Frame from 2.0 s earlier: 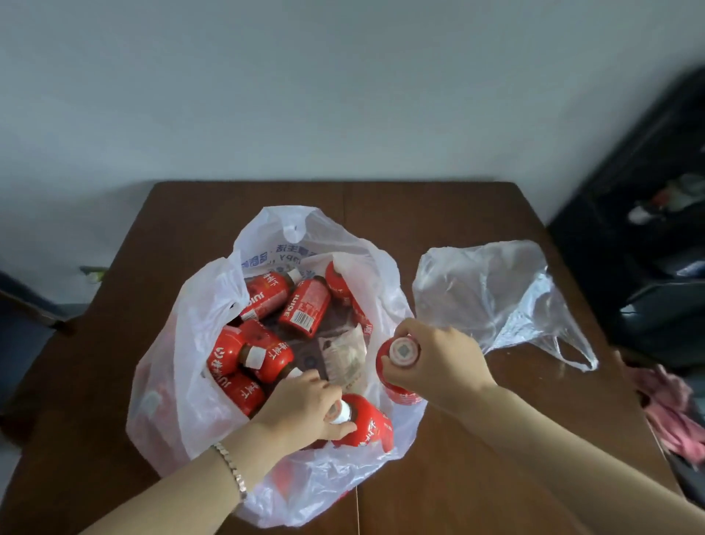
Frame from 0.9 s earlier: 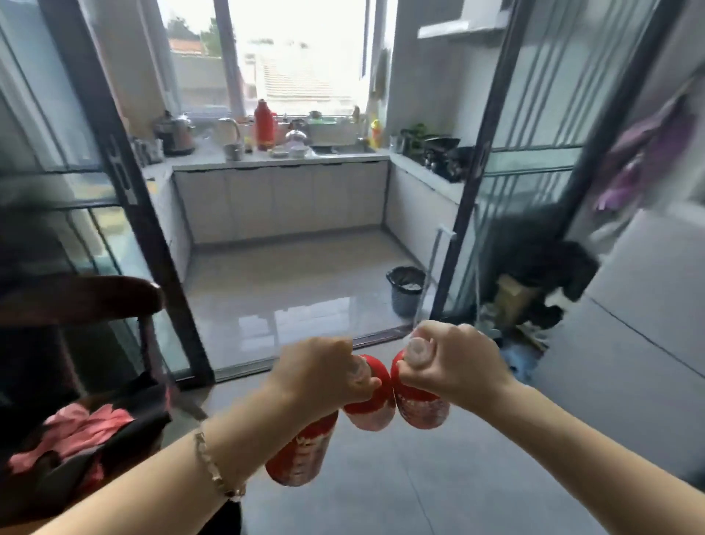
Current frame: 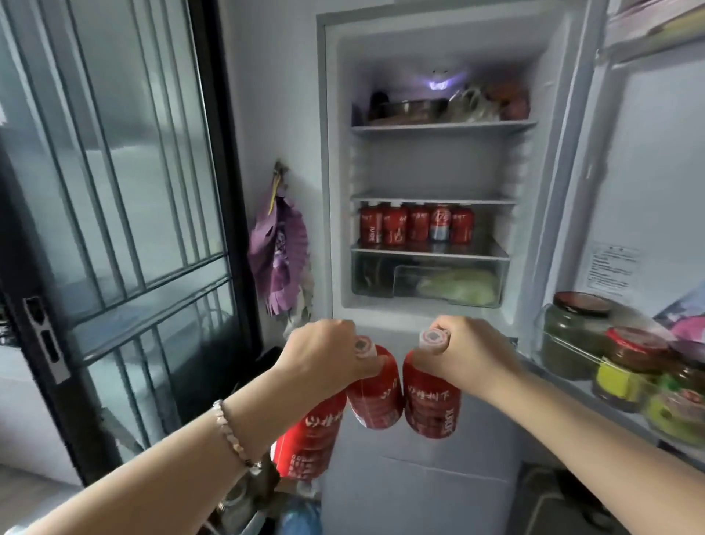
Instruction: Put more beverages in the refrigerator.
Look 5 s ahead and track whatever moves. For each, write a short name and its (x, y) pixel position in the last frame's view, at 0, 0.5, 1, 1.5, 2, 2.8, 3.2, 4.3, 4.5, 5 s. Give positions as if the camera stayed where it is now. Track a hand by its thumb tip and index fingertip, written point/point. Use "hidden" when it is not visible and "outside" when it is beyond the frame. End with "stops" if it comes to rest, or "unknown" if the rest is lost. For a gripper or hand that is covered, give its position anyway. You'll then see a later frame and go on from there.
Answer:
red juice bottle: (432, 392) (437, 255) (437, 237) (430, 233) (445, 226) stops
red juice bottle: (374, 386) (406, 247) (402, 226) (403, 229) (405, 229) (433, 237) (436, 237) (469, 225) stops
red juice bottle: (307, 436) (380, 254) (377, 230) (378, 231) (380, 232) (405, 217) (406, 221) (419, 216) stops
left hand: (388, 352)/(353, 344) (415, 224)/(394, 227) (410, 207)/(394, 206) (410, 210)/(395, 210) (413, 211)/(400, 208) (418, 214)/(412, 206) (423, 229)/(404, 211) (429, 230)/(433, 206) (428, 231)/(432, 207) (421, 237)/(432, 214)
right hand: (412, 350)/(433, 354) (430, 229)/(442, 235) (431, 204)/(439, 216) (415, 222)/(441, 211) (396, 239)/(408, 205) (416, 235)/(432, 215) (419, 233)/(435, 216) (434, 226)/(477, 207) (432, 233)/(463, 210) (432, 240)/(437, 245)

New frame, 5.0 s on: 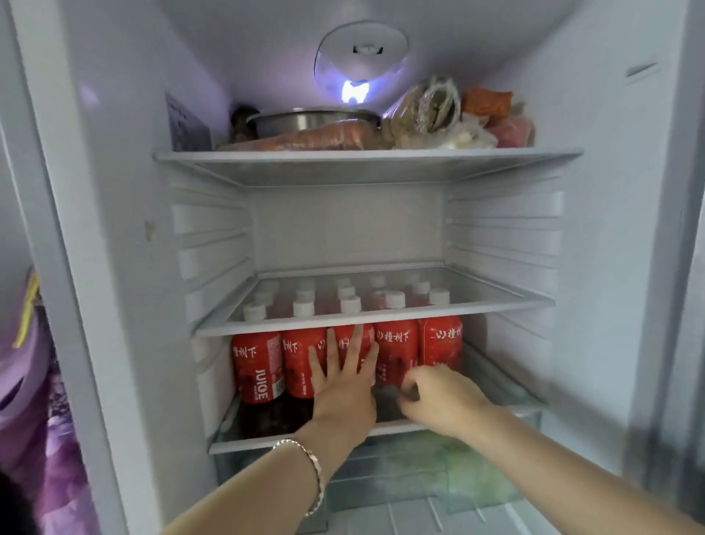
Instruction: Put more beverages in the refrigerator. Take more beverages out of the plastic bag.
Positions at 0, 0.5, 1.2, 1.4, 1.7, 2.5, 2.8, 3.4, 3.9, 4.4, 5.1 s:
left hand: (363, 384)/(376, 329) outside unknown
right hand: (394, 397)/(402, 402) outside unknown

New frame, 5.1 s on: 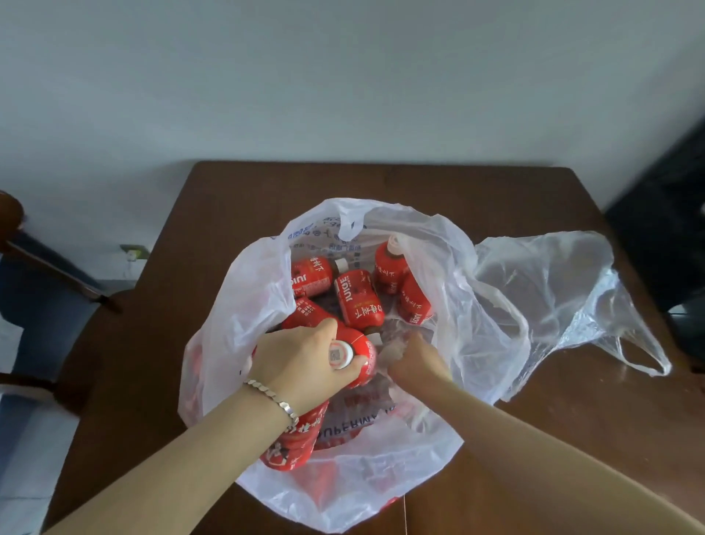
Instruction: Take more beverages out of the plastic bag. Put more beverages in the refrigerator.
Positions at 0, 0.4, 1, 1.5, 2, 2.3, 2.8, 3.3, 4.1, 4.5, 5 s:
red juice bottle: (295, 432) (423, 429) hidden hidden hidden hidden hidden hidden hidden hidden hidden
red juice bottle: (352, 355) (546, 375) hidden hidden hidden hidden hidden hidden hidden hidden hidden
white drink pouch: (394, 355) (568, 375) hidden hidden hidden hidden hidden hidden hidden hidden hidden
left hand: (370, 345)/(332, 340) (564, 367)/(512, 323) unknown
right hand: (393, 358)/(406, 330) (593, 391)/(563, 321) unknown

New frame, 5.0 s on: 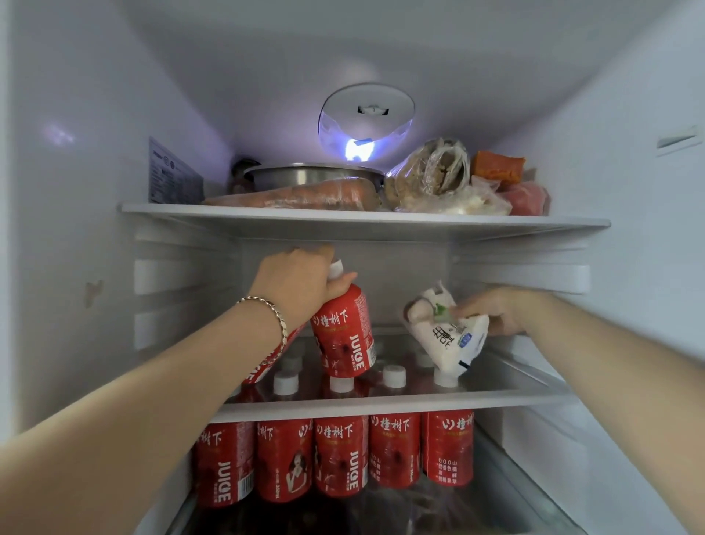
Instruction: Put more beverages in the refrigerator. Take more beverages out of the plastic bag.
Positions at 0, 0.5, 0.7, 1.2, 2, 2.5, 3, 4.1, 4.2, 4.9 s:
red juice bottle: (273, 353) (267, 359) (268, 361) (266, 335) (262, 304) (259, 300) (273, 305) hidden hidden hidden
red juice bottle: (344, 327) (344, 328) (344, 327) (323, 328) (299, 307) (298, 307) (317, 303) hidden hidden hidden
white drink pouch: (446, 329) (450, 356) (445, 351) (457, 341) (457, 341) (457, 341) (457, 341) hidden hidden hidden
left hand: (358, 267)/(330, 253) (357, 265)/(330, 251) (357, 264)/(330, 251) (280, 244)/(256, 252) (249, 311)/(239, 277) (258, 312)/(243, 273) (264, 329)/(247, 331) unknown
right hand: (449, 323)/(450, 325) (408, 335)/(414, 326) (399, 321)/(404, 311) (294, 310)/(312, 285) (299, 327)/(312, 302) (299, 339)/(300, 335) (312, 345)/(301, 358) unknown

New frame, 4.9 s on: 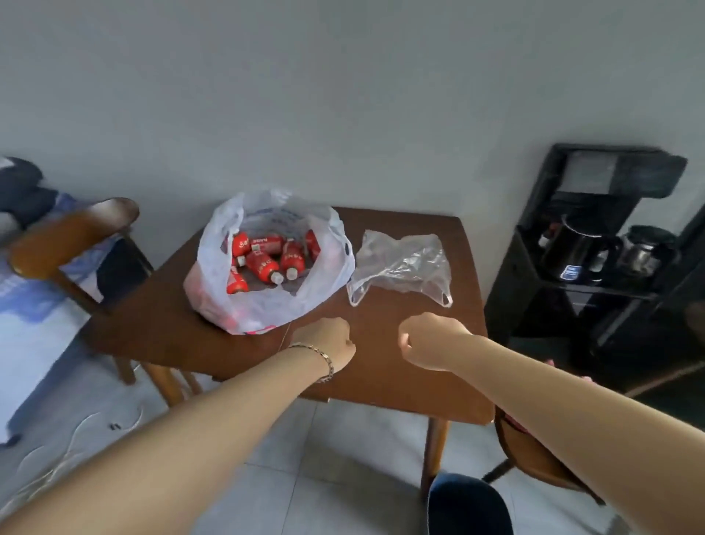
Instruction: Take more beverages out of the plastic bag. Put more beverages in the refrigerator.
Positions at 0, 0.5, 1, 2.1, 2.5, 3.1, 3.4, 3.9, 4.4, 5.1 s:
red juice bottle: (263, 267) (263, 267) (260, 266) hidden hidden (258, 287) (260, 287) (261, 288) (256, 272) (342, 392)
red juice bottle: (292, 259) (292, 259) (288, 254) (288, 266) (288, 271) (289, 267) (290, 267) (289, 268) (293, 255) (411, 477)
red juice bottle: hidden (316, 252) (316, 252) (316, 252) (316, 252) (316, 252) (316, 252) (313, 256) (319, 249) outside
large white plastic bag: (270, 265) (270, 265) (270, 265) (270, 265) (270, 265) (270, 245) (260, 231) (260, 231) (260, 231) hidden
left hand: (347, 335)/(344, 340) (274, 268)/(276, 272) (264, 303)/(274, 290) (290, 270)/(289, 260) (294, 278)/(293, 263) (294, 262)/(286, 266) (294, 264)/(286, 269) (297, 260)/(289, 259) (301, 249)/(302, 240) (420, 513)/(470, 471)
right hand: (406, 340)/(400, 344) (306, 266)/(309, 272) (281, 278)/(280, 273) (287, 267)/(294, 263) (291, 263)/(292, 260) (342, 238)/(335, 234) (322, 241)/(322, 227) (304, 248)/(310, 245) (313, 228)/(323, 229) outside

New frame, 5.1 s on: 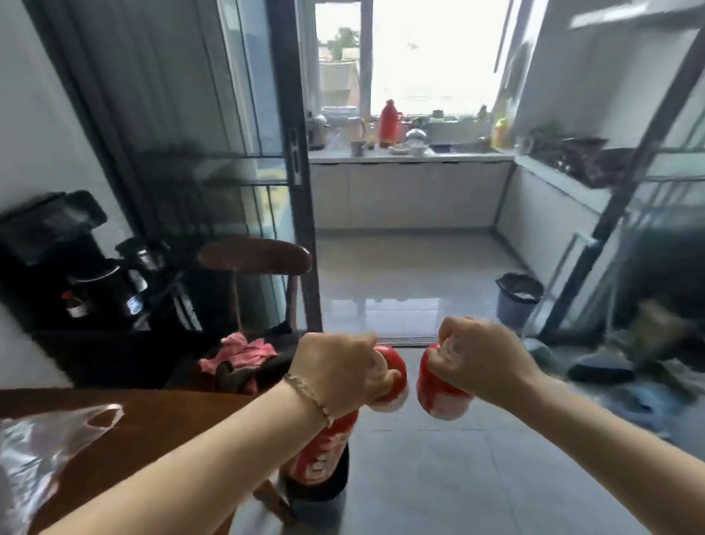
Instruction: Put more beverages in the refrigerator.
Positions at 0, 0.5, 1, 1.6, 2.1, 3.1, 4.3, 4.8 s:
red juice bottle: (323, 443) outside outside outside outside outside outside outside
red juice bottle: (386, 378) outside outside outside outside outside outside outside
red juice bottle: (443, 384) outside outside outside outside outside outside outside
left hand: (410, 365)/(377, 342) outside outside outside outside outside outside outside
right hand: (428, 346)/(435, 336) outside outside outside outside outside outside outside

